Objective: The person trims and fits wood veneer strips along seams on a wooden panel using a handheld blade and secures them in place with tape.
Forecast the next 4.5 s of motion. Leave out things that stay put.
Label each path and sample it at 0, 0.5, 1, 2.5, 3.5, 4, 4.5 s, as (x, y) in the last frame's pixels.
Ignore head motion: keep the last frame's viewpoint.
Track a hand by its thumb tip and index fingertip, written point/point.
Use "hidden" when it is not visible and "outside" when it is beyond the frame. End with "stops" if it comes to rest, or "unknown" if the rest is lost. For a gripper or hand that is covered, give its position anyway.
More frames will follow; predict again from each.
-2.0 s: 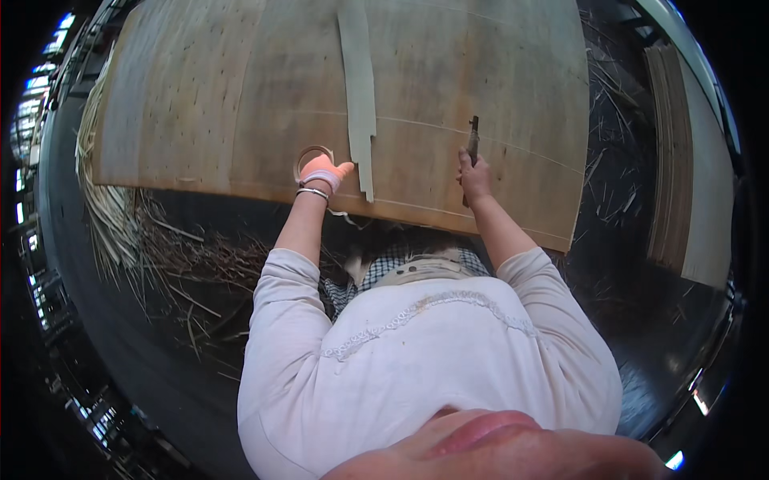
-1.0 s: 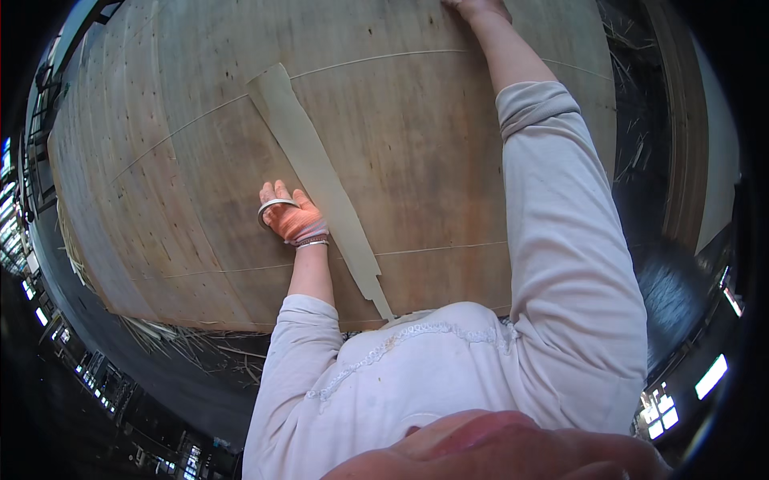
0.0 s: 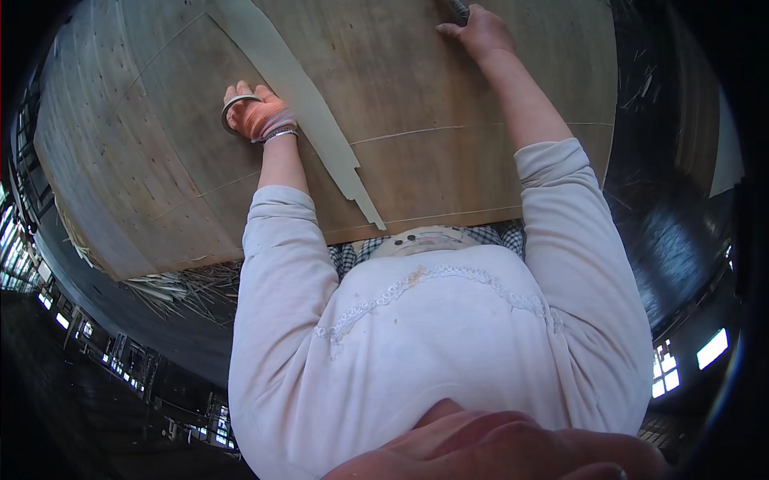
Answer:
dark metal knife with wrapped handle: (458, 10) (473, 49) (432, 25) (511, 98) (453, 2) (462, 17) (472, 18)
thin roll of tape: (243, 112) (371, 29) (389, 14) (430, 40) (324, 50) stops
left hand: (260, 87)/(241, 85) (398, 38)/(389, 13) (427, 27)/(422, 6) (470, 71)/(450, 29) (358, 49)/(345, 29) stops
right hand: (446, 26)/(470, 18) (466, 47)/(458, 57) (427, 39)/(430, 29) (501, 108)/(499, 107) outside (441, 7)/(455, 7) outside

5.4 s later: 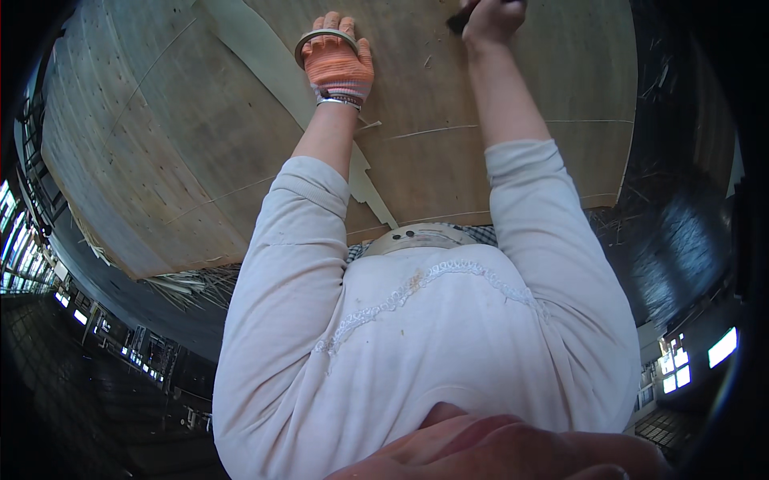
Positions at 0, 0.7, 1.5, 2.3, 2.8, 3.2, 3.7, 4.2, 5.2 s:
dark metal knife with wrapped handle: (478, 10) (502, 38) (542, 135) (483, 153) (492, 161) (461, 112) (462, 132) (476, 178) (470, 91)
thin roll of tape: (327, 46) (331, 40) (456, 130) (423, 113) (433, 113) (420, 103) (429, 129) (432, 160) (327, 172)
left hand: (364, 43)/(349, 23) (363, 40)/(346, 20) (476, 166)/(487, 130) (460, 130)/(455, 104) (468, 137)/(459, 103) (464, 117)/(449, 101) (473, 143)/(442, 134) (472, 188)/(443, 162) (354, 164)/(340, 148)
right hand: outside (489, 12)/(493, 20) (522, 133)/(529, 133) (469, 159)/(479, 147) (484, 168)/(480, 164) (454, 128)/(459, 115) (460, 152)/(467, 137) (468, 189)/(474, 172) (461, 107)/(480, 99)

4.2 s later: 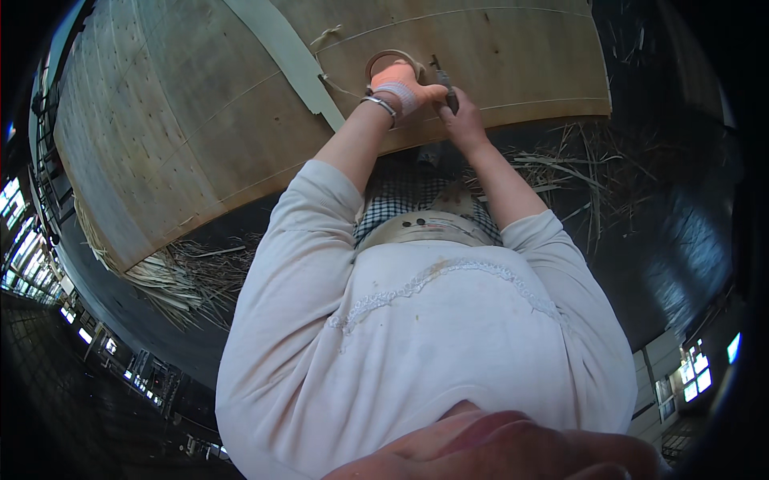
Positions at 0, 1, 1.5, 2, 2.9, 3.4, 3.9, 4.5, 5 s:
dark metal knife with wrapped handle: (446, 90) (423, 12) (436, 50) (451, 89) (359, 75) (363, 55) (360, 61) (383, 47) (468, 15)
thin roll of tape: (393, 70) (294, 98) (292, 95) (295, 95) stops
left hand: (439, 90)/(409, 77) (320, 88)/(307, 75) (318, 84)/(305, 72) (322, 85)/(310, 73) (321, 91)/(308, 78) stops
right hand: (438, 100)/(445, 87) (417, 25)/(437, 21) (432, 64)/(449, 60) (447, 106)/(463, 102) (362, 68)/(363, 68) (364, 49)/(370, 47) (363, 52)/(366, 50) (393, 43)/(395, 41) outside

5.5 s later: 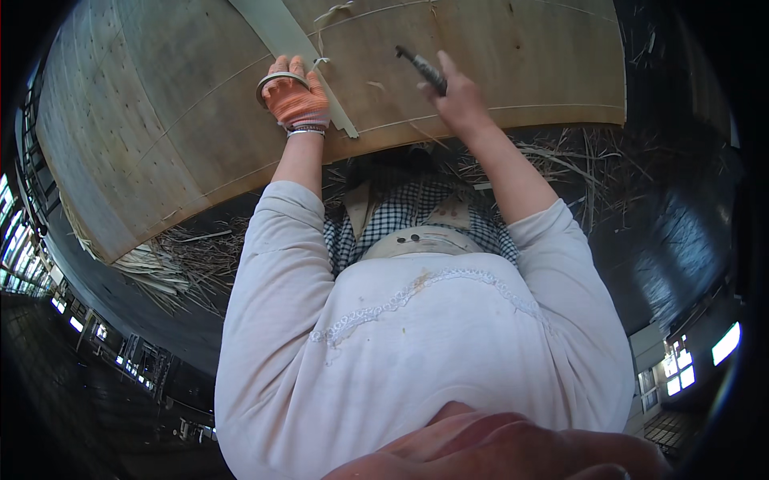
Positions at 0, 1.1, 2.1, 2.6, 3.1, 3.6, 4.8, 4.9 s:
dark metal knife with wrapped handle: (433, 78) (444, 70) (495, 120) (446, 100) (446, 98) (531, 118) (490, 75) (493, 75)
thin roll of tape: (282, 88) (401, 65) (432, 74) (393, 80) (410, 89) (414, 105) (381, 105) (387, 100)
left hand: (315, 75)/(300, 60) (443, 70)/(414, 72) (472, 99)/(454, 64) (436, 83)/(410, 59) (455, 104)/(425, 99) (463, 137)/(425, 107) (417, 119)/(411, 111) (426, 115)/(419, 104)
right hand: (420, 89)/(433, 60) (438, 84)/(452, 70) (487, 131)/(484, 121) (445, 113)/(450, 96) (446, 119)/(456, 103) (514, 128)/(516, 126) (493, 43)/(497, 54) (487, 49)/(493, 60)

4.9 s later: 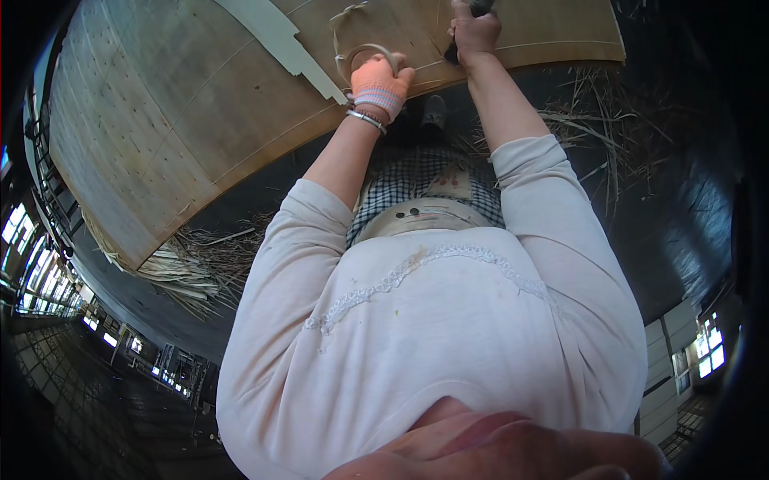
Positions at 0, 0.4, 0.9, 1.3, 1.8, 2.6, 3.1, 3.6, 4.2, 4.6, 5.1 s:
dark metal knife with wrapped handle: (470, 22) (470, 26) (488, 35) (459, 88) (444, 82) (498, 133) (380, 52) (289, 79) (195, 111) (186, 99) (190, 106)
thin roll of tape: (370, 64) (397, 39) (401, 33) (398, 29) (394, 26) (404, 76) (295, 179) (201, 208) (174, 108) (163, 106) (172, 108)
left hand: (411, 71)/(404, 64) (438, 50)/(423, 46) (440, 47)/(431, 40) (440, 44)/(433, 39) (432, 40)/(426, 35) (415, 88)/(413, 74) (318, 175)/(312, 178) (209, 194)/(212, 199) (188, 107)/(179, 92) (176, 105)/(171, 89) (185, 109)/(179, 91)
right hand: outside/(466, 8) outside/(469, 11) (481, 18)/(485, 28) (453, 91)/(459, 86) (441, 92)/(446, 77) (491, 138)/(495, 127) (364, 74)/(383, 53) (278, 98)/(291, 73) (192, 119)/(197, 114) (183, 114)/(195, 96) (188, 117)/(197, 99)

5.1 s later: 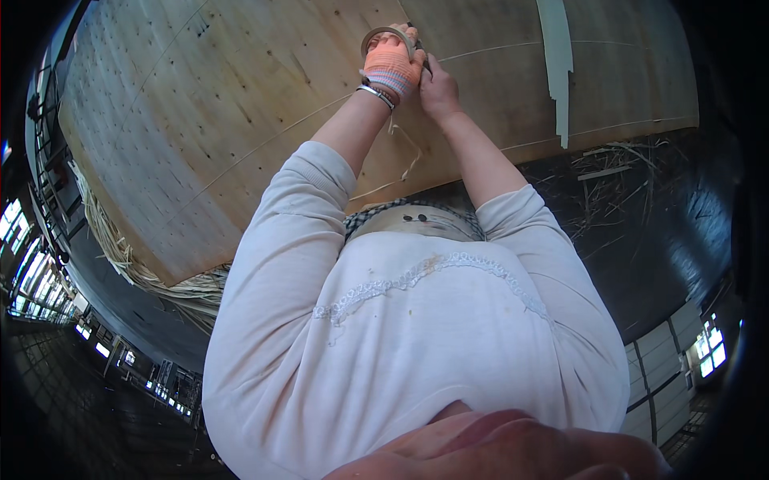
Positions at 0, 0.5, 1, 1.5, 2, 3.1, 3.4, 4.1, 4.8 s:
dark metal knife with wrapped handle: (422, 55) (450, 130) (486, 64) (449, 39) (458, 51) (497, 110) (530, 126) (441, 89) (462, 160)
thin roll of tape: (388, 46) (418, 113) (325, 96) (324, 99) (324, 97) (332, 90) (435, 141) (407, 84) (433, 160)
left hand: (423, 55)/(412, 30) (446, 128)/(442, 99) (359, 93)/(346, 73) (355, 93)/(343, 77) (354, 91)/(343, 75) (370, 82)/(354, 65) (455, 160)/(460, 138) (441, 93)/(433, 77) (460, 169)/(457, 146)
right hand: (422, 67)/(430, 53) (448, 136)/(452, 121) (471, 50)/(476, 57) (443, 11)/(456, 13) (461, 14)/(469, 22) (484, 102)/(484, 113) (519, 125)/(515, 128) (434, 101)/(441, 88) (461, 174)/(467, 156)

